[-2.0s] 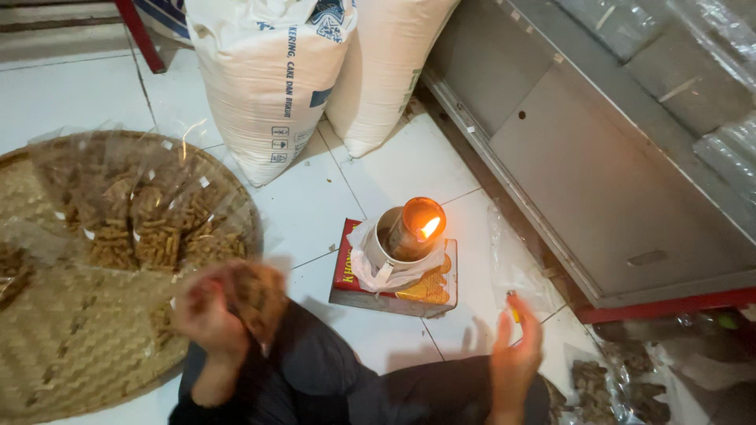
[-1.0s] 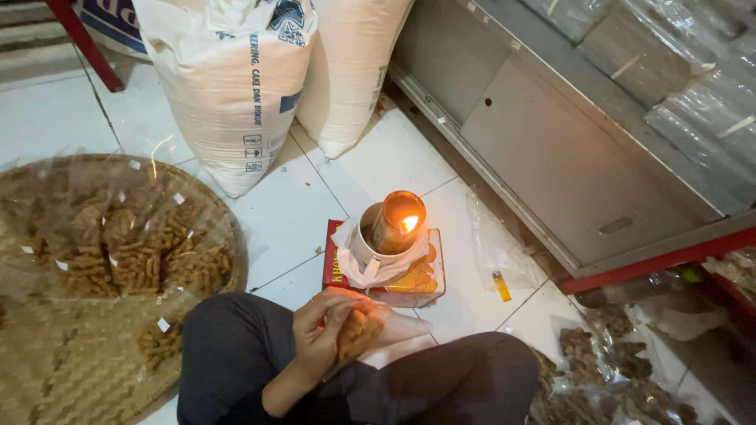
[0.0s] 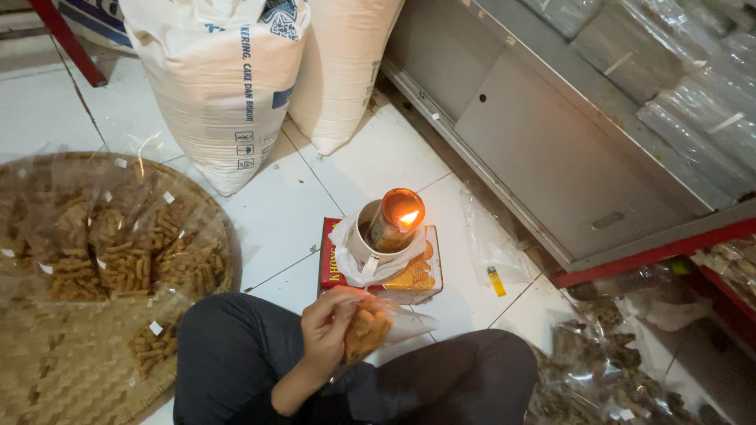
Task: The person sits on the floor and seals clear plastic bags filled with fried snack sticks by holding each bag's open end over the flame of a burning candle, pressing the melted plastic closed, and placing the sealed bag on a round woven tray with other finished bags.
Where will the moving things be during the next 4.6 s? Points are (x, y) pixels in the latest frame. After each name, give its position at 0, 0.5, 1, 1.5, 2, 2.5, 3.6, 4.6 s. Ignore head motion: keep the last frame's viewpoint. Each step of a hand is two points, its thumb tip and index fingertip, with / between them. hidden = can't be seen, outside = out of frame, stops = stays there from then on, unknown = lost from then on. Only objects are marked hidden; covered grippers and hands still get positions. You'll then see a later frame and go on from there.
clear bag of fried snack sticks: (367, 329) (382, 331) (361, 340) (207, 375) (282, 270) (346, 260) (373, 278) (396, 283)
clear bag of fried snack sticks: hidden (594, 423) (455, 357) (164, 305) (66, 327) stops
left hand: (352, 299)/(363, 297) (367, 306)/(375, 303) (349, 320)/(357, 316) (155, 338)/(173, 330) (202, 236)/(252, 200) (350, 295)/(335, 252) (382, 281)/(366, 250) (371, 237)/(383, 230)
right hand: (602, 361)/(600, 362) (619, 405)/(622, 412) (484, 341)/(484, 331) (172, 313)/(173, 313) (321, 294)/(315, 264) (357, 289)/(354, 241) (395, 259)/(392, 232) (435, 229)/(422, 230)

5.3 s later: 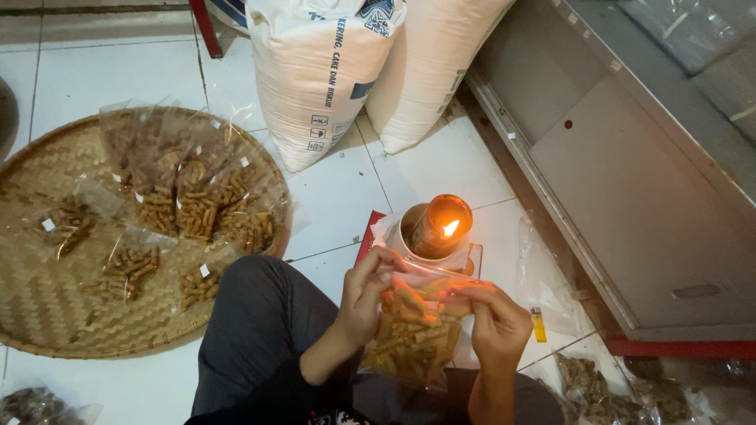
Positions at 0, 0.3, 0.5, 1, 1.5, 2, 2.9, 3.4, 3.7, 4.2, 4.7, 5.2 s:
clear bag of fried snack sticks: (416, 329) (419, 327) (417, 329) (417, 321) (414, 302) (421, 287) (419, 281) (422, 277) stops
left hand: (388, 275)/(397, 272) (421, 272)/(398, 240) (429, 270)/(430, 252) (431, 272)/(431, 265) (430, 252)/(429, 247) (434, 244)/(430, 240) (428, 240)/(427, 240) (426, 239)/(425, 239) (424, 240)/(421, 238) (421, 242)/(420, 238) (421, 249)/(420, 244) (416, 252)/(414, 247)
right hand: (475, 293)/(460, 289) (477, 285)/(462, 283) (473, 286)/(461, 283) (470, 282)/(465, 263) (450, 260)/(448, 253) (451, 248)/(459, 243) (450, 245)/(453, 244) (450, 241)/(455, 239) stops

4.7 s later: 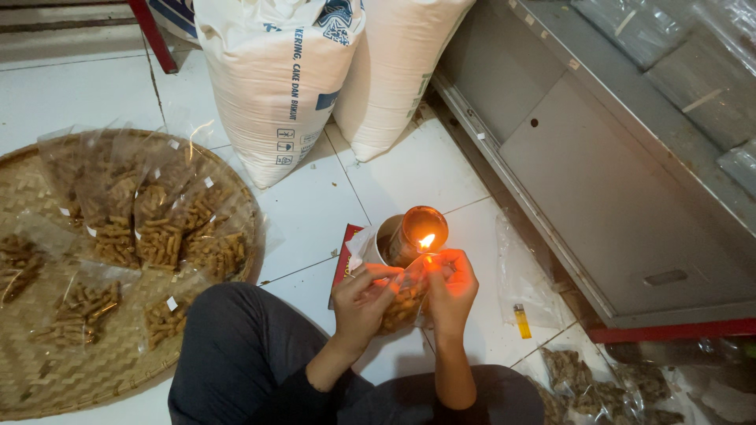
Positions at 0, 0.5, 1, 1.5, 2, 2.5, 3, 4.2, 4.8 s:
clear bag of fried snack sticks: (400, 302) (398, 302) (398, 302) (397, 304) (386, 303) (390, 310) (389, 306) (418, 309) (417, 320)
left hand: (398, 278)/(397, 272) (394, 282)/(392, 277) (389, 285)/(388, 280) (386, 287)/(384, 281) (382, 290)/(380, 283) (378, 292)/(377, 285) (374, 272)/(375, 267) (409, 298)/(406, 292) (412, 317)/(409, 307)
right hand: (431, 261)/(433, 259) (427, 261)/(430, 260) (427, 260)/(425, 262) (426, 263)/(426, 264) (395, 291)/(394, 277) (452, 270)/(450, 264) (426, 267)/(424, 270) (462, 287)/(491, 273) (479, 299)/(475, 292)

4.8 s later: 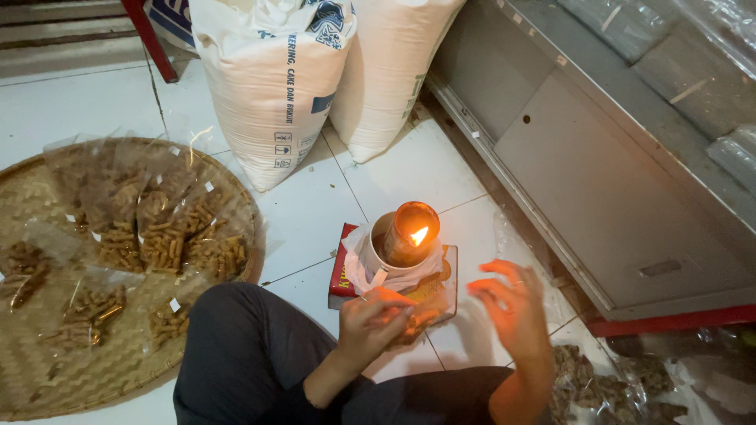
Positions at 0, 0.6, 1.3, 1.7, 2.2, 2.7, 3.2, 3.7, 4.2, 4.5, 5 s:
clear bag of fried snack sticks: (413, 314) (423, 294) (421, 288) (421, 286) (422, 284) (426, 282) (429, 281) (432, 280) (434, 280) (437, 281) (440, 282)
left hand: (409, 311)/(406, 301) (408, 266)/(405, 263) (406, 254)/(404, 252) (407, 252)/(404, 249) (408, 249)/(405, 247) (409, 249)/(406, 248) (410, 250)/(406, 250) stops
right hand: (475, 292)/(471, 285) (453, 264)/(444, 265) (452, 257)/(444, 254) (450, 254)/(442, 250) (455, 250)/(446, 247) (460, 251)/(453, 247) (468, 251)/(458, 251) (472, 251)/(463, 251) (478, 252)/(468, 254) (480, 255)/(472, 258) (488, 255)/(480, 257)

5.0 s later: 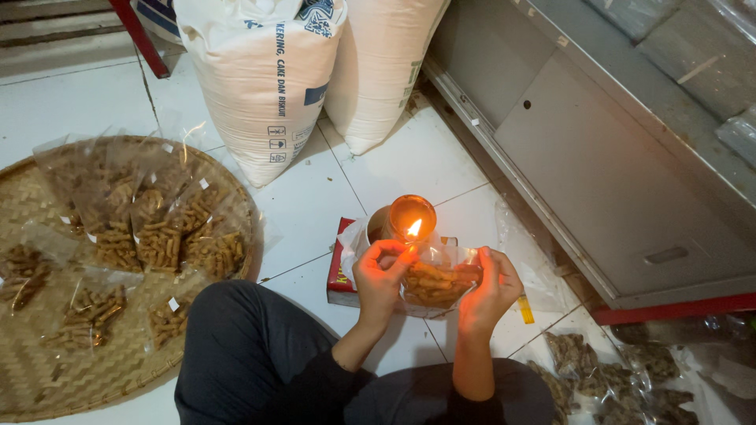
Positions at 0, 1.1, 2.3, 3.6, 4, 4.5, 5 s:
clear bag of fried snack sticks: (438, 280) (433, 294) (94, 334) stops
clear bag of fried snack sticks: (169, 320) (169, 320) (168, 304) (397, 329) (394, 314) (377, 313) (372, 311)
left hand: (408, 252)/(406, 250) (422, 287)/(421, 281) (207, 284)/(181, 256) (379, 381)/(360, 260) (380, 359)/(375, 293) (363, 349)/(357, 291) (379, 341)/(365, 283)
right hand: (488, 252)/(479, 254) (457, 285)/(466, 273) (385, 319)/(382, 301) (383, 347)/(418, 303) (398, 354)/(406, 291) (382, 331)/(395, 281) (381, 328)/(386, 288)

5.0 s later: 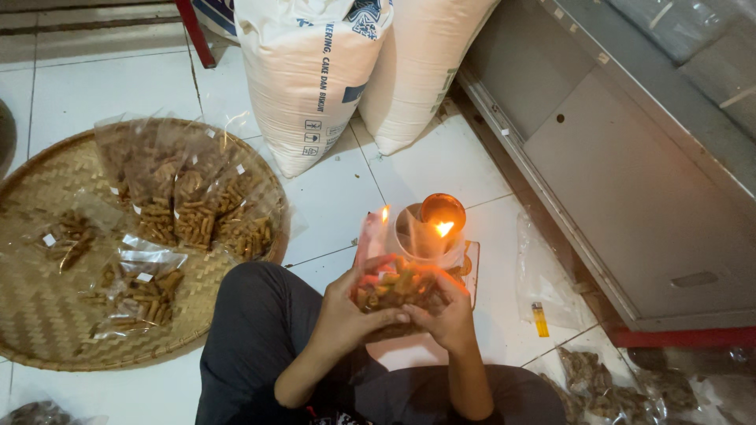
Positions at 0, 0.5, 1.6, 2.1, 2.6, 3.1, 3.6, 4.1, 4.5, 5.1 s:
clear bag of fried snack sticks: (397, 289) (402, 288) (413, 321) (416, 305) (411, 308) (417, 315) (409, 333) (417, 333) (413, 317) (416, 309)
left hand: (404, 312)/(394, 260) (394, 308)/(388, 273) (419, 302)/(418, 283) (401, 278)/(401, 275) (400, 283)/(399, 279) (414, 294)/(413, 292) (403, 279)/(415, 272) (388, 278)/(404, 289) (411, 262)/(392, 248) (413, 258)/(416, 255)
right hand: (402, 308)/(409, 272) (399, 311)/(407, 271) (440, 290)/(438, 283) (446, 290)/(442, 276) (441, 307)/(434, 294) (429, 302)/(430, 294) (467, 298)/(446, 303) (474, 291)/(463, 292) (473, 279)/(458, 275) (469, 277)/(452, 272)

